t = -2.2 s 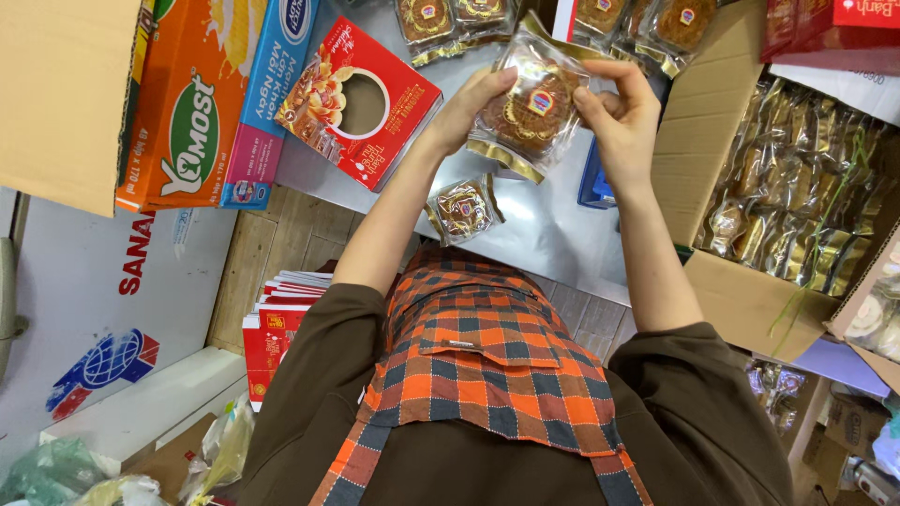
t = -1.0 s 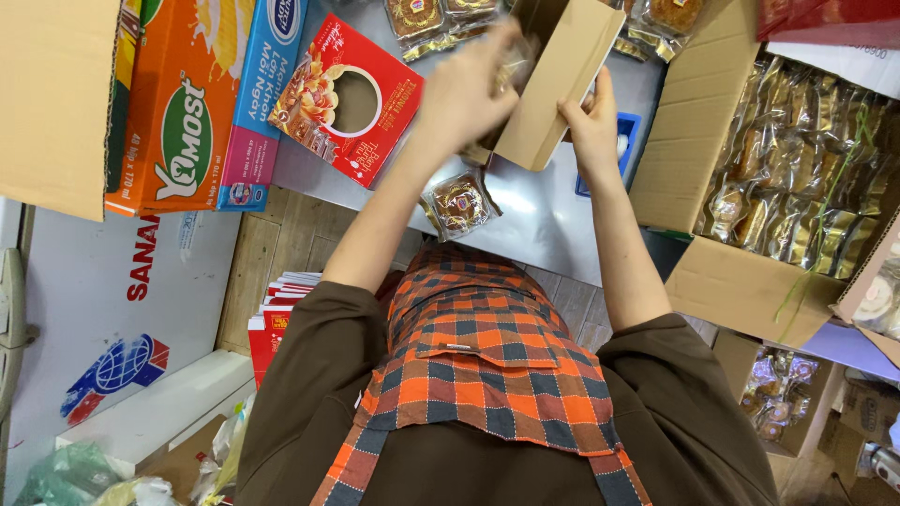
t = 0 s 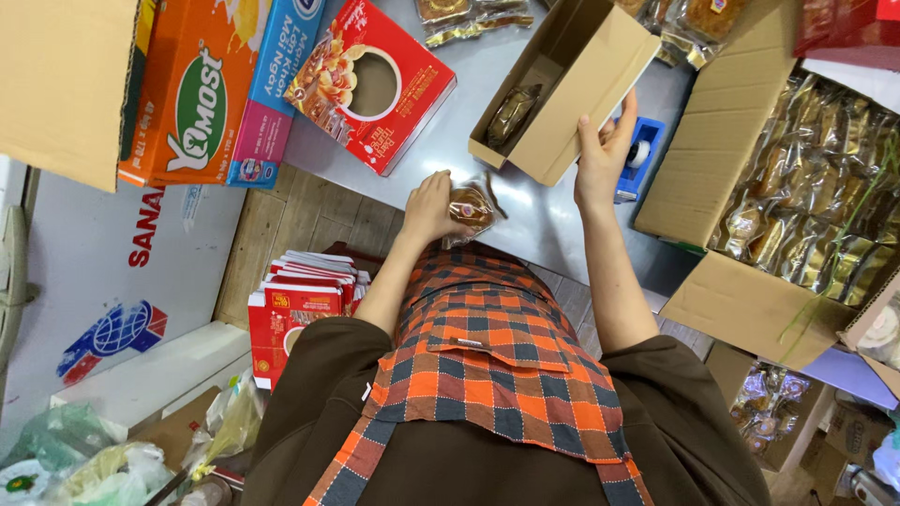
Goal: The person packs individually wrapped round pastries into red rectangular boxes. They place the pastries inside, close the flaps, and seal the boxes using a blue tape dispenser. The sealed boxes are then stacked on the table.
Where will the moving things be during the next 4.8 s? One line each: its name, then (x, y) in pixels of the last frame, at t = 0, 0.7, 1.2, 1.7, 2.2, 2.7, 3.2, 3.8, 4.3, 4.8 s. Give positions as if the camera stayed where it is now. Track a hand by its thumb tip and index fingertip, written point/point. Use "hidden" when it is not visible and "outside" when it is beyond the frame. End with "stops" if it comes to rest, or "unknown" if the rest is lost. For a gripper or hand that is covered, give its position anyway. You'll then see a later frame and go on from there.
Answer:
red pastry box with round window: (562, 87) (557, 88) (568, 110) (558, 109) (538, 118) (540, 118) (545, 120) (544, 134) (556, 121) (562, 127)
wrapped brown pastry: (470, 209) (392, 160) hidden hidden hidden (529, 85) (524, 94) (536, 92) stops
left hand: (470, 233)/(448, 175) (399, 187)/(342, 86) (595, 36)/(600, 20) (569, 21)/(571, 12) (532, 76)/(540, 49) (544, 76)/(549, 56) (520, 126)/(525, 108) (496, 182)/(501, 176) (515, 144)/(547, 130) outside
right hand: (582, 120)/(625, 85) (577, 119)/(616, 84) (570, 131)/(612, 99) (573, 144)/(610, 108) (562, 144)/(589, 104) (564, 145)/(589, 108) (565, 147)/(590, 110) (572, 158)/(599, 129) (575, 156)/(613, 135) (578, 166)/(613, 153)

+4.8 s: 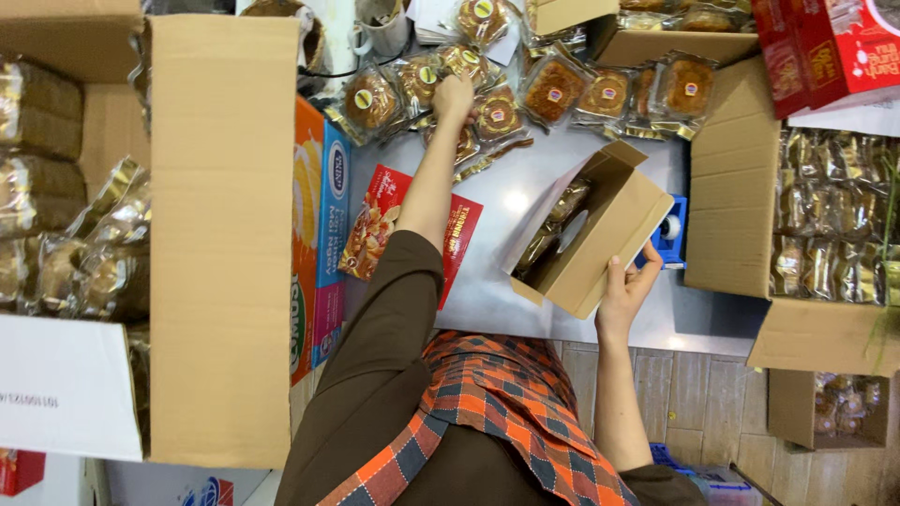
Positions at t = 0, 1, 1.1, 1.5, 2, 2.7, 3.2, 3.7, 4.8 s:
red pastry box with round window: (591, 229) (597, 227) (598, 232) (597, 235) (576, 240) (612, 264) (614, 260) (599, 257) (708, 278)
wrapped brown pastry with yellow sticker: (461, 66) (566, 255) (561, 249) (551, 267) (582, 280) stops
wrapped white pastry: hidden hidden hidden hidden hidden outside outside outside (678, 213)
left hand: (471, 63)/(468, 88) (595, 205)/(592, 201) (585, 203)/(586, 197) (567, 253)/(563, 231) (580, 246)/(586, 187) (617, 251)/(633, 206) (620, 248)/(631, 211) (616, 244)/(627, 210) (692, 231)/(663, 197)
right hand: (615, 257)/(642, 238) (618, 256)/(645, 234) (618, 259)/(646, 236) (622, 259)/(645, 235) (612, 258)/(629, 226) (864, 313)/outside outside outside (717, 301)/(733, 296)

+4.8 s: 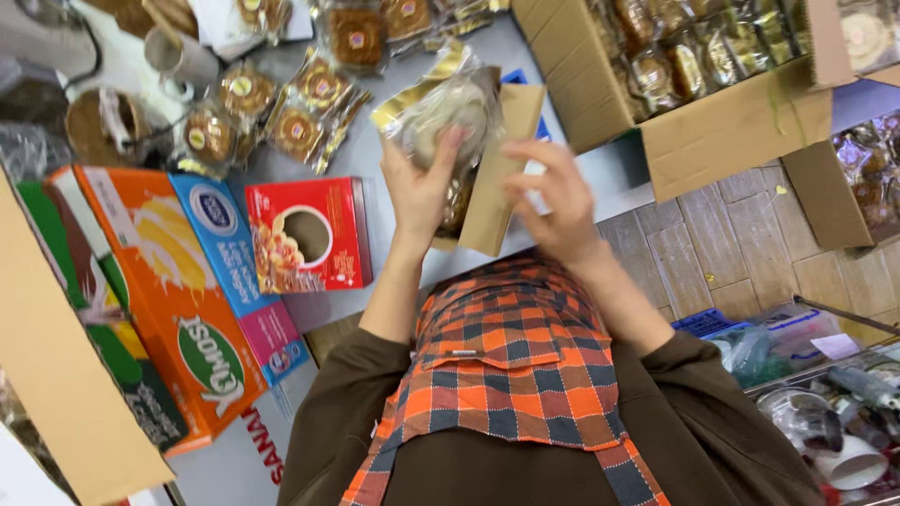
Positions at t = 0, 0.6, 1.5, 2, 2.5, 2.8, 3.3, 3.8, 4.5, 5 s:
red pastry box with round window: (485, 171) (473, 177) (426, 146) (425, 172) (417, 170) (426, 165) (421, 154) (413, 162) stops
wrapped white pastry: (447, 119) (461, 132) (391, 160) hidden hidden hidden hidden hidden hidden hidden
left hand: (455, 133)/(430, 111) (467, 155)/(455, 107) (311, 163)/(312, 137) (376, 184)/(363, 166) (367, 177)/(357, 159) (373, 191)/(364, 173) (455, 182)/(457, 132) (454, 165)/(453, 123) (455, 160)/(449, 117) (446, 159)/(462, 124)
right hand: (509, 188)/(511, 178) (545, 185)/(544, 175) (496, 174)/(490, 150) (504, 149)/(492, 145) (478, 172)/(481, 153) (492, 187)/(491, 164) (501, 158)/(502, 131) (533, 142)/(539, 147) (516, 147)/(523, 148) (482, 137)/(482, 154)

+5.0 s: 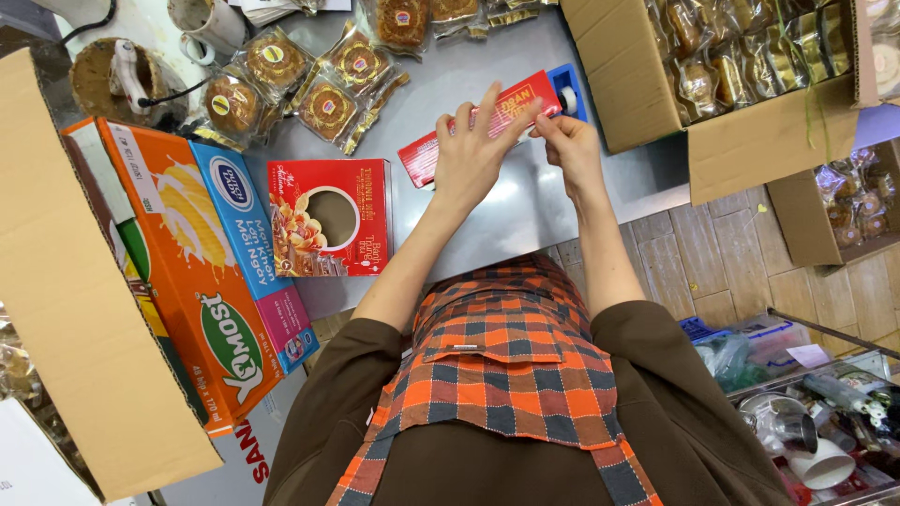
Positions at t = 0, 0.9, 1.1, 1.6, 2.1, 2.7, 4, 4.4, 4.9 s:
red pastry box with round window: (478, 129) (483, 130) (481, 130) (481, 130) (483, 125) (496, 114) (498, 118) (501, 115) (500, 125)
left hand: (506, 137)/(534, 100) (495, 137)/(538, 103) (491, 138)/(537, 103) (519, 147)/(540, 110) (547, 128)/(530, 98) (461, 166)/(448, 102) (461, 190)/(454, 162) (475, 171)/(456, 159) (480, 183)/(431, 144)
right hand: (541, 119)/(536, 137) (541, 123)/(535, 137) (540, 123)/(538, 144) (532, 163)/(534, 170) (586, 126)/(586, 134) (582, 163)/(590, 159) (474, 172)/(475, 183) (479, 171)/(478, 185) (557, 139)/(538, 136)

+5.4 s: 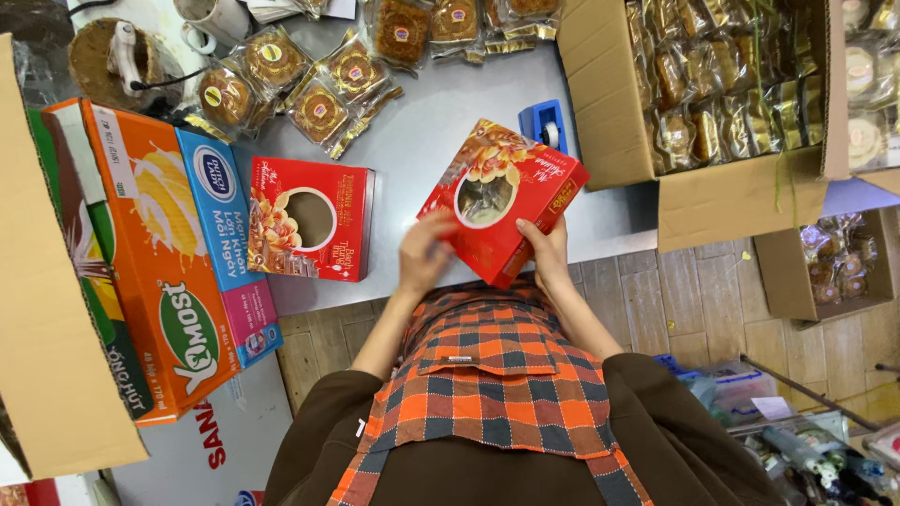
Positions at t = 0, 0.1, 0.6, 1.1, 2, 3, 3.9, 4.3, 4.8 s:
red pastry box with round window: (502, 201) (507, 200) (587, 58) hidden hidden hidden hidden hidden hidden
red pastry box with round window: (309, 219) (309, 219) (309, 219) (309, 219) (319, 208) (386, 169) (379, 173) (381, 170) (392, 171)
left hand: (452, 245)/(450, 225) (427, 203)/(415, 187) (502, 106)/(516, 90) (540, 46)/(533, 22) (384, 234)/(361, 202) (417, 196)/(398, 138) (421, 183)/(415, 140) stops
right hand: (522, 223)/(536, 201) (538, 219)/(547, 193) (692, 129)/(661, 80) outside (446, 207)/(447, 180) (537, 187)/(546, 181) (521, 202)/(531, 203) (499, 174)/(508, 174) (463, 145)/(468, 172)

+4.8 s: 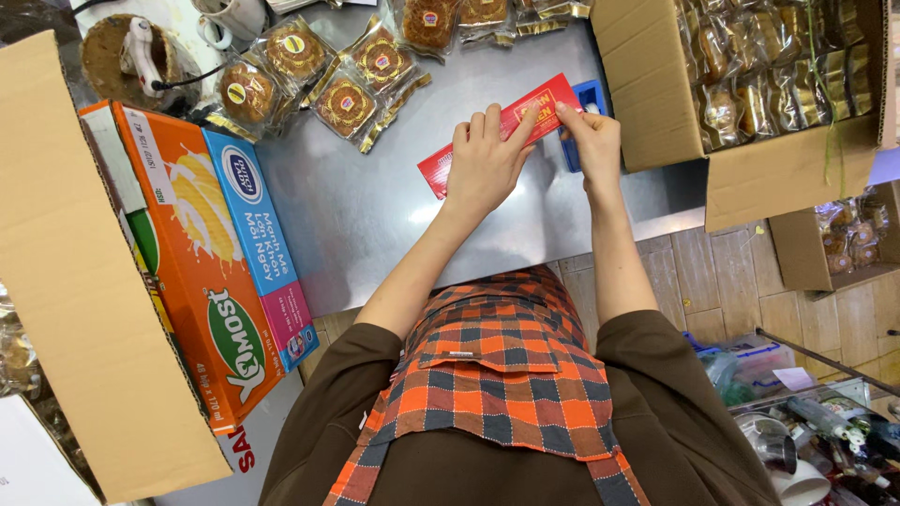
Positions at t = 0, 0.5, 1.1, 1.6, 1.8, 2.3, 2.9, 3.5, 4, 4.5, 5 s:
red pastry box with round window: (499, 135) (502, 133) (500, 135) (503, 137) (500, 137) (508, 135) (512, 128) (495, 125) (478, 133) (460, 130) (475, 129)
left hand: (531, 147)/(534, 102) (532, 149)/(535, 102) (529, 149)/(530, 104) (536, 148)/(529, 101) (539, 137)/(524, 92) (543, 141)/(529, 87) (462, 177)/(453, 142) (475, 178)/(438, 153) (475, 182)/(456, 168) (462, 182)/(454, 163) (488, 174)/(467, 168)
right hand: (562, 109)/(563, 137) (564, 121)/(562, 141) (557, 129)/(561, 115) (559, 128)/(583, 75) (566, 110)/(568, 80) (588, 105)/(575, 88) (600, 148)/(599, 151) (608, 163)/(617, 163) (478, 176)/(482, 184) (472, 179)/(474, 183) (472, 197)/(474, 188)

